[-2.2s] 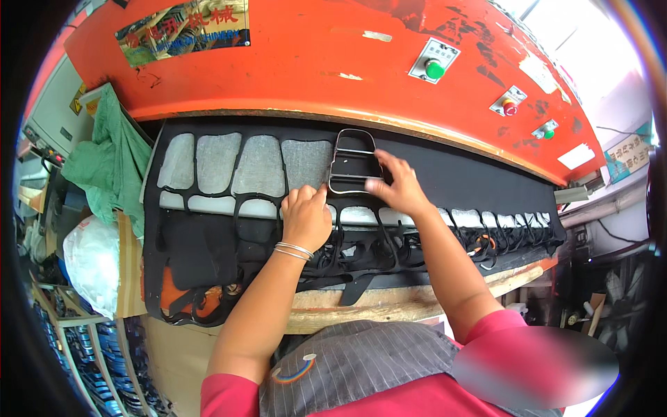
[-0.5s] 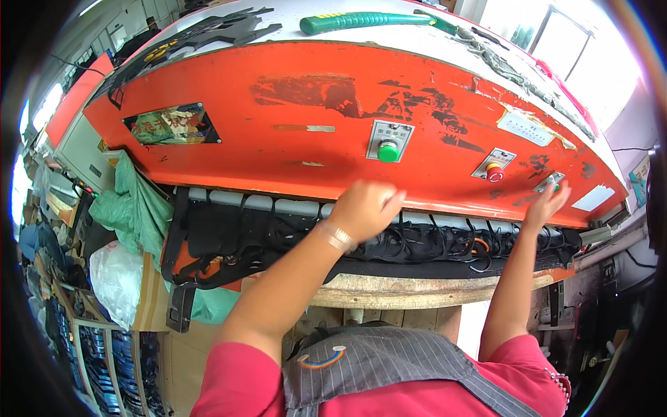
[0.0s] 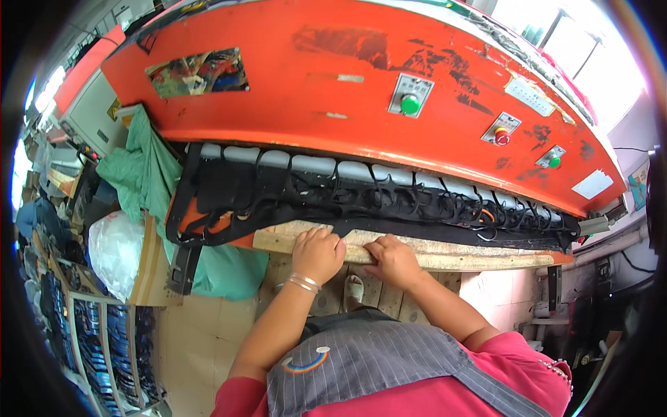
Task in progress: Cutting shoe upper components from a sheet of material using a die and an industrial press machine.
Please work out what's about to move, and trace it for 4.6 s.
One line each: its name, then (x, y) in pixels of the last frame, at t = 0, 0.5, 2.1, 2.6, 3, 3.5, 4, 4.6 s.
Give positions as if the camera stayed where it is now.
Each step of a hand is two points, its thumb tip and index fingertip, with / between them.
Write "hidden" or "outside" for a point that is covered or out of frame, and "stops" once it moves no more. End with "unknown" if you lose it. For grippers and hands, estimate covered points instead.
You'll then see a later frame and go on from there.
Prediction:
metal cutting die with crossbars: hidden (345, 180) (401, 185) (407, 181) (390, 163) (387, 166) (385, 164) hidden
wood-edged sliding table with black fabric sheet: (360, 203) (312, 217) stops
black cut fabric piece: hidden hidden (184, 235) (223, 229) (208, 219) stops
left hand: (342, 244)/(333, 246) (346, 208)/(338, 197) (175, 239)/(166, 219) (206, 217)/(200, 213) (226, 198)/(219, 186) (365, 201)/(368, 183) (362, 201)/(365, 182) (435, 122)/(429, 127)
right hand: (367, 269)/(369, 251) (347, 186)/(361, 171) (412, 216)/(415, 190) (406, 208)/(425, 184) (387, 197)/(405, 165) (386, 200)/(403, 167) (381, 198)/(399, 167) (571, 145)/(579, 147)

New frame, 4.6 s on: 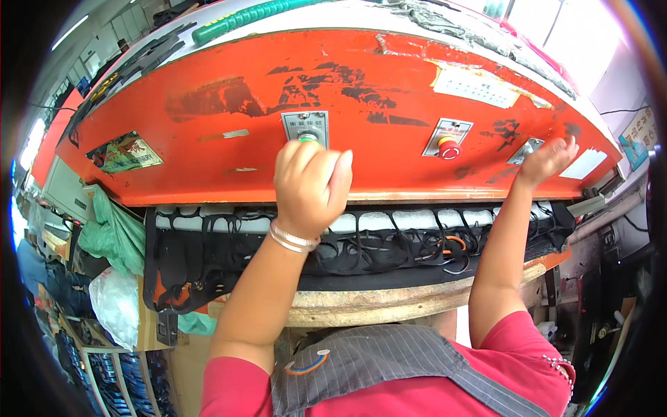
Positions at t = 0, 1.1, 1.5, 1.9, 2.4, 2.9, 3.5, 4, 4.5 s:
metal cutting die with crossbars: hidden (325, 229) (326, 248) (353, 276) (388, 240) (389, 234) (333, 292) (339, 323) (391, 222)
wood-edged sliding table with black fabric sheet: (349, 242) (323, 285) (245, 313) stops
black cut fabric piece: hidden hidden hidden (325, 257) (347, 221) (347, 241) (323, 317) (285, 316) (175, 294)
left hand: (343, 159)/(336, 167) (331, 319)/(326, 319) (324, 308)/(310, 282) (343, 291)/(306, 261) (336, 228)/(330, 222) (341, 239)/(338, 240) (323, 283)/(325, 289) (276, 300)/(281, 286) (162, 278)/(155, 272)
right hand: (553, 136)/(565, 134) (359, 326)/(355, 298) (323, 289)/(325, 259) (350, 292)/(351, 269) (391, 247)/(386, 222) (389, 247)/(387, 216) (351, 307)/(330, 271) (357, 302)/(329, 303) (402, 212)/(395, 206)

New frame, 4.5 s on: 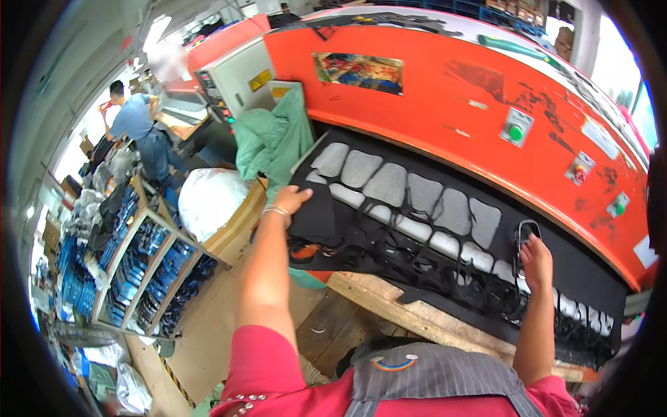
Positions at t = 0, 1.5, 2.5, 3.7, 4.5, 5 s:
metal cutting die with crossbars: (527, 245) (522, 223) (514, 231) hidden (514, 234) (512, 281)
wood-edged sliding table with black fabric sheet: (438, 240) (438, 240) (438, 240) (456, 206) (515, 254) (515, 254)
black cut fabric piece: (315, 214) (330, 210) stops
left hand: (313, 193)/(302, 188) (486, 246)/(497, 234) (487, 233)/(493, 220) (483, 261)/(476, 262) (490, 270)/(490, 245) (515, 255)/(520, 261)
right hand: (537, 240)/(531, 237) (513, 257)/(527, 240) (563, 243)/(577, 227) (497, 292)/(504, 275) (512, 223)/(518, 220) (515, 274)/(515, 260)

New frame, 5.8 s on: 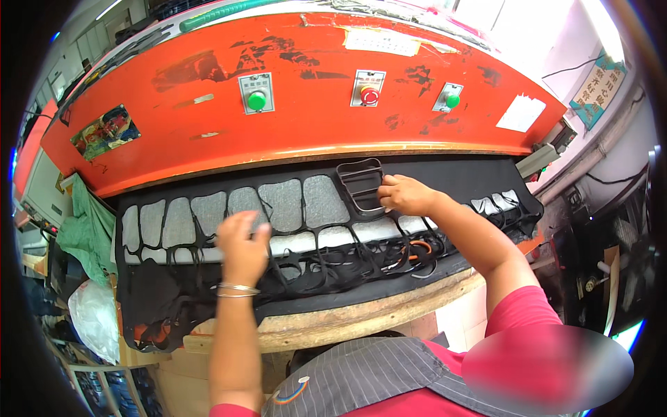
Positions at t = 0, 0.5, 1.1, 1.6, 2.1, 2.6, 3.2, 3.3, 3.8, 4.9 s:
metal cutting die with crossbars: (364, 187) (360, 188) (360, 188) (364, 186) hidden hidden (371, 224) (374, 229) (405, 191) (440, 199)
wood-edged sliding table with black fabric sheet: (328, 238) (328, 238) (328, 238) (328, 238) (328, 238) (346, 249) (364, 245) stops
left hand: (262, 231)/(254, 216) (345, 229)/(344, 211) (348, 229)/(347, 210) (307, 184)/(304, 178) (308, 201)/(300, 216) (366, 293)/(359, 298) (376, 285)/(358, 262) (375, 293)/(356, 269) (385, 290)/(347, 262) (325, 256)/(310, 253)
right hand: (390, 213)/(390, 208) (365, 226)/(375, 211) (368, 224)/(379, 211) (432, 145)/(444, 124) (445, 145)/(455, 126) (404, 302)/(395, 282) (375, 265)/(366, 229) (378, 270)/(366, 237) (425, 218)/(402, 203) (442, 211)/(438, 190)

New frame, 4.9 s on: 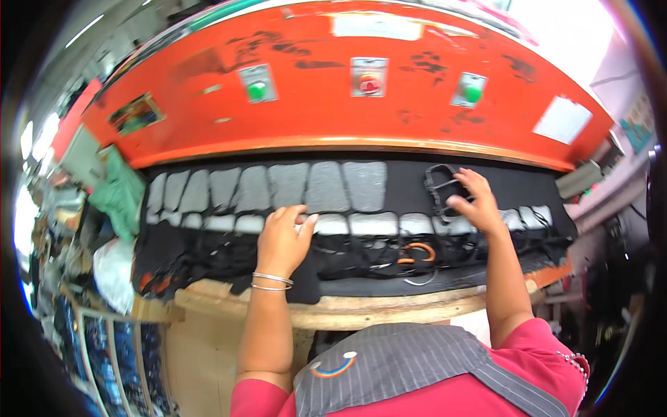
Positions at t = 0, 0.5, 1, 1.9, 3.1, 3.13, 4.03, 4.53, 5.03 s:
metal cutting die with crossbars: (448, 192) (420, 180) (411, 180) (412, 163) (412, 163) (412, 163) (440, 245) (479, 254) (466, 183)
wood-edged sliding table with black fabric sheet: (339, 226) (339, 226) (339, 226) (339, 226) (329, 203) (329, 202) (414, 222) stops
black cut fabric piece: hidden hidden hidden hidden hidden hidden (422, 189) (422, 189) (394, 186)
left hand: (317, 223)/(307, 217) (387, 214)/(386, 206) (385, 215)/(388, 205) (310, 158)/(312, 155) (397, 243)/(385, 250) (400, 241)/(388, 250) (429, 252)/(435, 240) (446, 282)/(440, 230) (386, 173)/(382, 173)
right hand: (453, 204)/(456, 182) (418, 219)/(430, 195) (414, 219)/(428, 193) (471, 144)/(487, 125) (418, 247)/(414, 228) (415, 237)/(412, 218) (462, 276)/(427, 245) (487, 230)/(468, 239) (450, 218)/(449, 193)

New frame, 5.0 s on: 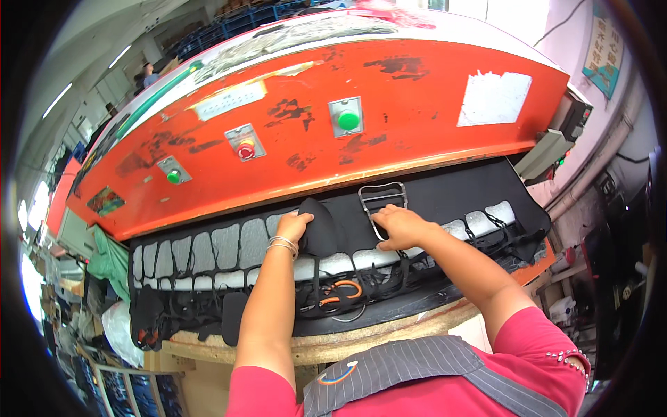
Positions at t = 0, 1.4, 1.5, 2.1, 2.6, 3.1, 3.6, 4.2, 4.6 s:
metal cutting die with crossbars: (385, 208) (380, 205) (379, 214) (379, 214) (379, 214) (381, 210) (362, 211) (363, 214) (354, 203)
black cut fabric piece: (318, 228) (235, 283) (254, 292) (304, 318) (307, 331) (236, 319) (230, 313) stops
left hand: (311, 216)/(310, 216) (206, 290)/(204, 268) (229, 298)/(225, 278) (279, 307)/(282, 296) (280, 316)/(284, 308) (215, 307)/(211, 314) (296, 256)/(288, 243) (351, 250)/(348, 232) (228, 205)/(231, 203)
right hand: (381, 247)/(377, 221) (354, 252)/(354, 211) (323, 270)/(320, 236) (311, 301)/(320, 296) (325, 310)/(325, 304) (390, 246)/(396, 206) (371, 246)/(377, 211) (372, 245)/(378, 212) (363, 202)/(380, 163)

